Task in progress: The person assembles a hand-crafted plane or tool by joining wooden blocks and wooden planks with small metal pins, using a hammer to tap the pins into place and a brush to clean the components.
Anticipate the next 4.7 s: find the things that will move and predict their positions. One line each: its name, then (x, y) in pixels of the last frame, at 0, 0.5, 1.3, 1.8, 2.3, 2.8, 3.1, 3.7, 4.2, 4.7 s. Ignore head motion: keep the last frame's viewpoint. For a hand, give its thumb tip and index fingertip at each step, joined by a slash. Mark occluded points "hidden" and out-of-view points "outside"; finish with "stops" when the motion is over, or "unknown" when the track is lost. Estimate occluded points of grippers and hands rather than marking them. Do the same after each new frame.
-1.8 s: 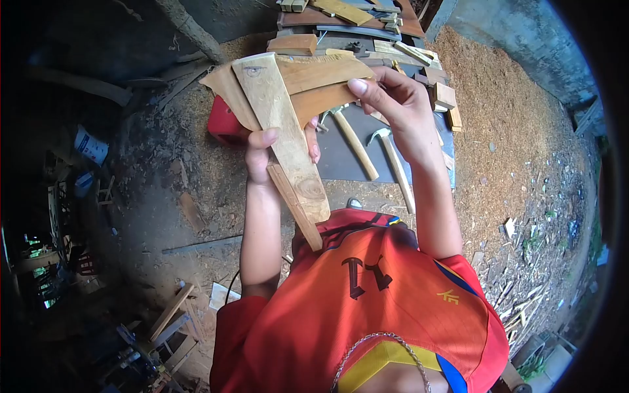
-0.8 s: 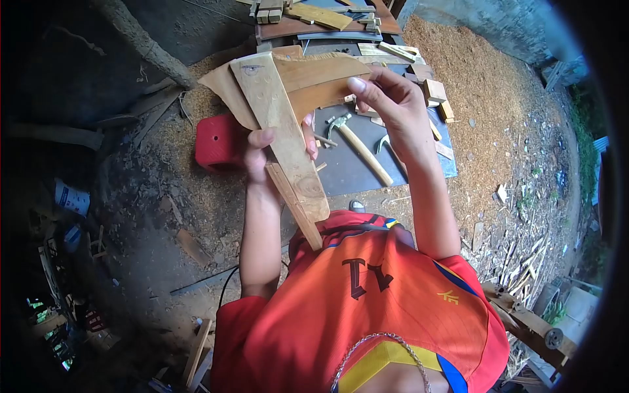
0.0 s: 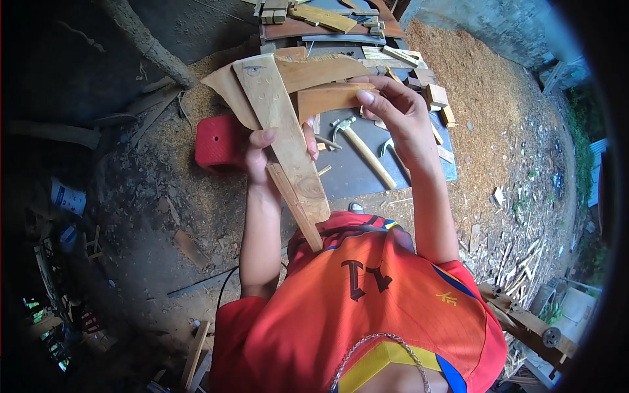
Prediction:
wooden plank assembly with curved crosspiece: (282, 138) (272, 148) (274, 147) (287, 145) (286, 144) (265, 144) (258, 145) (293, 127) (353, 103) (370, 92)
small curved orange-brown wooden wedge: (326, 98) (316, 107) (317, 107) (328, 106) (331, 105) (309, 106) (301, 109) (331, 100) (380, 77) (400, 68)
left hand: (264, 132)/(304, 110) (253, 145)/(295, 114) (256, 144)/(299, 117) (272, 141)/(312, 116) (270, 138)/(302, 103) (250, 139)/(287, 104) (241, 138)/(280, 106) (283, 112)/(306, 99) (347, 88)/(361, 90) (365, 77)/(380, 85)
right hand: (360, 97)/(353, 88) (352, 108)/(346, 99) (355, 109)/(352, 101) (364, 100)/(360, 95) (368, 112)/(362, 103) (344, 109)/(344, 107) (334, 115)/(335, 112) (358, 104)/(355, 109) (402, 75)/(399, 81) (421, 67)/(422, 77)

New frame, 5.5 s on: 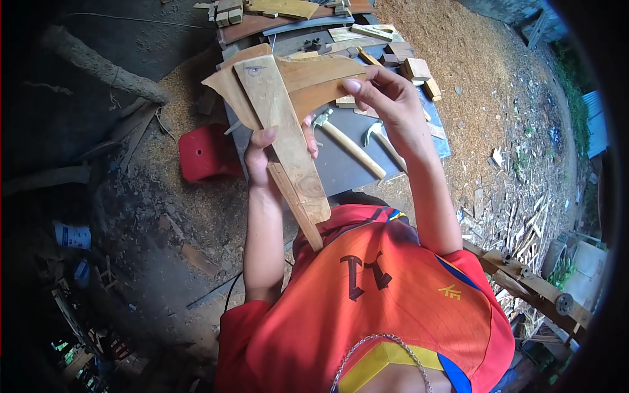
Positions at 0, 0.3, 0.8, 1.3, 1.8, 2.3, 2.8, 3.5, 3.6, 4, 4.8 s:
wooden plank assembly with curved crosspiece: (282, 138) (270, 148) (260, 150) (256, 154) (236, 174) (242, 171) (242, 172) (243, 172) (242, 172) (242, 173) (234, 166)
small curved orange-brown wooden wedge: (316, 95) (303, 105) (295, 108) (278, 113) (231, 143) (243, 143) (245, 142) (243, 142) (249, 139) (254, 139) (242, 119)
left hand: (266, 130)/(305, 114) (251, 143)/(291, 120) (240, 148)/(277, 111) (226, 152)/(271, 111) (199, 171)/(232, 133) (198, 170)/(246, 117) (203, 168)/(241, 120) (201, 171)/(245, 124) (200, 171)/(242, 123) (202, 173)/(245, 118) (212, 152)/(230, 130)
right hand: (346, 88)/(348, 90) (333, 97)/(336, 98) (326, 104)/(333, 105) (307, 105)/(331, 105) (256, 161)/(274, 116) (268, 165)/(293, 138) (271, 163)/(295, 134) (268, 153)/(297, 128) (276, 157)/(301, 131) (279, 158)/(306, 129) (341, 137)/(337, 128)

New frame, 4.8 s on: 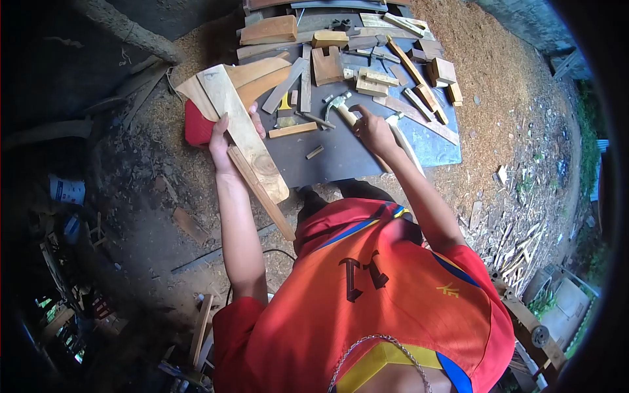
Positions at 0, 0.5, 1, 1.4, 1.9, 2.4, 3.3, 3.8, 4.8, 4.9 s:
wooden plank assembly with curved crosspiece: (243, 136) (260, 152) (275, 149) (266, 146) (260, 146) (254, 146) (242, 158) (242, 170) (279, 178) (283, 178)
small curved orange-brown wooden wedge: (259, 86) (270, 110) (290, 110) (286, 108) (280, 106) (275, 108) (266, 123) (265, 137) (300, 150) (304, 150)
left hand: (221, 117)/(244, 97) (242, 134)/(257, 118) (259, 130)/(278, 118) (247, 128)/(265, 116) (245, 126)/(266, 112) (235, 131)/(261, 112) (223, 146)/(251, 123) (225, 159)/(253, 138) (271, 158)/(299, 157) (275, 159)/(299, 160)
right hand: (358, 123)/(355, 113) (357, 114)/(358, 104) (319, 96)/(312, 106) (306, 104)/(309, 111) (296, 99)/(307, 107) (288, 106)/(302, 112) (277, 124)/(284, 125) (277, 140)/(285, 141) (306, 142)/(307, 147) (310, 143)/(312, 148)

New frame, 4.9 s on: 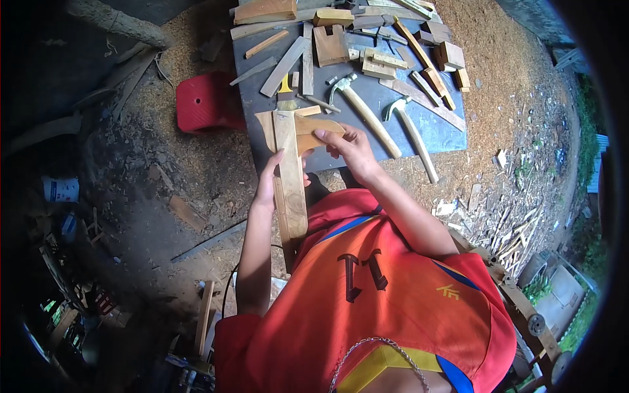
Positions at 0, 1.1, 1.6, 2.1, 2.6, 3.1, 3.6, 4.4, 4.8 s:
wooden plank assembly with curved crosspiece: (288, 171) (290, 91) (285, 101) stops
small curved orange-brown wooden wedge: (311, 140) (339, 127) (338, 118) (296, 142) (301, 149) (298, 150) (298, 150) (276, 189) (289, 342)
left hand: (280, 152)/(305, 150) (299, 102)/(281, 89) (318, 114)/(301, 106) (304, 144)/(300, 146) (311, 155)/(299, 152) (506, 265)/(519, 249) (491, 362)/(492, 351) (252, 264)/(250, 259) (297, 359)/(291, 341)
right hand: (319, 134)/(320, 139) (352, 132)/(353, 134) (344, 132)/(344, 130) (323, 146)/(327, 139) (321, 106)/(322, 103) (317, 108)/(321, 103) (313, 116)/(323, 101) (280, 197)/(273, 189) (295, 346)/(281, 350)

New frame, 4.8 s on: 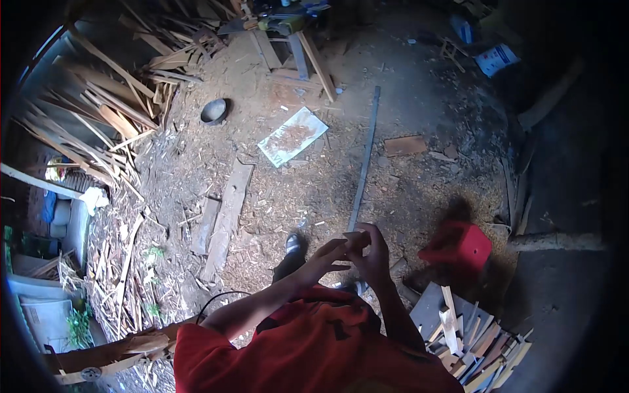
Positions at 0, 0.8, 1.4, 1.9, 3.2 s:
small curved orange-brown wooden wedge: (354, 240) (184, 105) (183, 50) outside outside
left hand: (343, 243)/(351, 240) (179, 98)/(185, 101) (182, 46)/(187, 48) outside outside
right hand: (349, 246)/(357, 228) (141, 78)/(133, 87) (177, 27)/(177, 29) outside outside

